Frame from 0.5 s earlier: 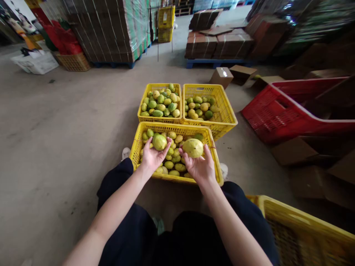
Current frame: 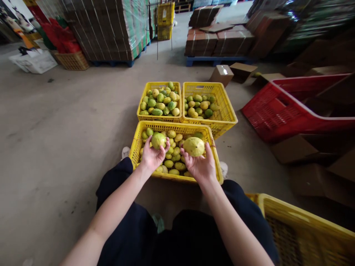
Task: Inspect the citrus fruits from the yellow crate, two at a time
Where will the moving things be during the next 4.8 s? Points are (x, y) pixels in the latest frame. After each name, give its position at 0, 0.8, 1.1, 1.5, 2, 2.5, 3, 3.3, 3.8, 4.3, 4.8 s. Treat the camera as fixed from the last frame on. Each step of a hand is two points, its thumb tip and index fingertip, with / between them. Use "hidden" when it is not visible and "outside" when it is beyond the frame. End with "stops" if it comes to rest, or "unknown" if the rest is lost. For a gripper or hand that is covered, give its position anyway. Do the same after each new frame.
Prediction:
green citrus fruit: (159, 141) (164, 142) (164, 141) (170, 147) (170, 149) (171, 149) (169, 147) (165, 143) (167, 145) (162, 149) (154, 168)
large yellow citrus fruit: (194, 146) (191, 145) (193, 143) (189, 145) (189, 146) (189, 146) (188, 146) (187, 147) (194, 152) (197, 152) (191, 176)
left hand: (152, 136)/(164, 135) (163, 136)/(167, 132) (175, 152)/(168, 134) (179, 155)/(171, 137) (177, 156)/(172, 138) (173, 157)/(173, 139) (179, 156)/(170, 138) (162, 134)/(171, 143) (161, 143)/(167, 133) (158, 137)/(165, 137) (158, 156)/(155, 166)
right hand: (202, 141)/(189, 140) (195, 145)/(192, 140) (194, 145)/(197, 135) (180, 153)/(191, 135) (181, 151)/(190, 136) (182, 152)/(189, 136) (180, 154)/(190, 136) (191, 144)/(188, 140) (196, 142)/(190, 140) (204, 140)/(192, 140) (192, 162)/(180, 170)

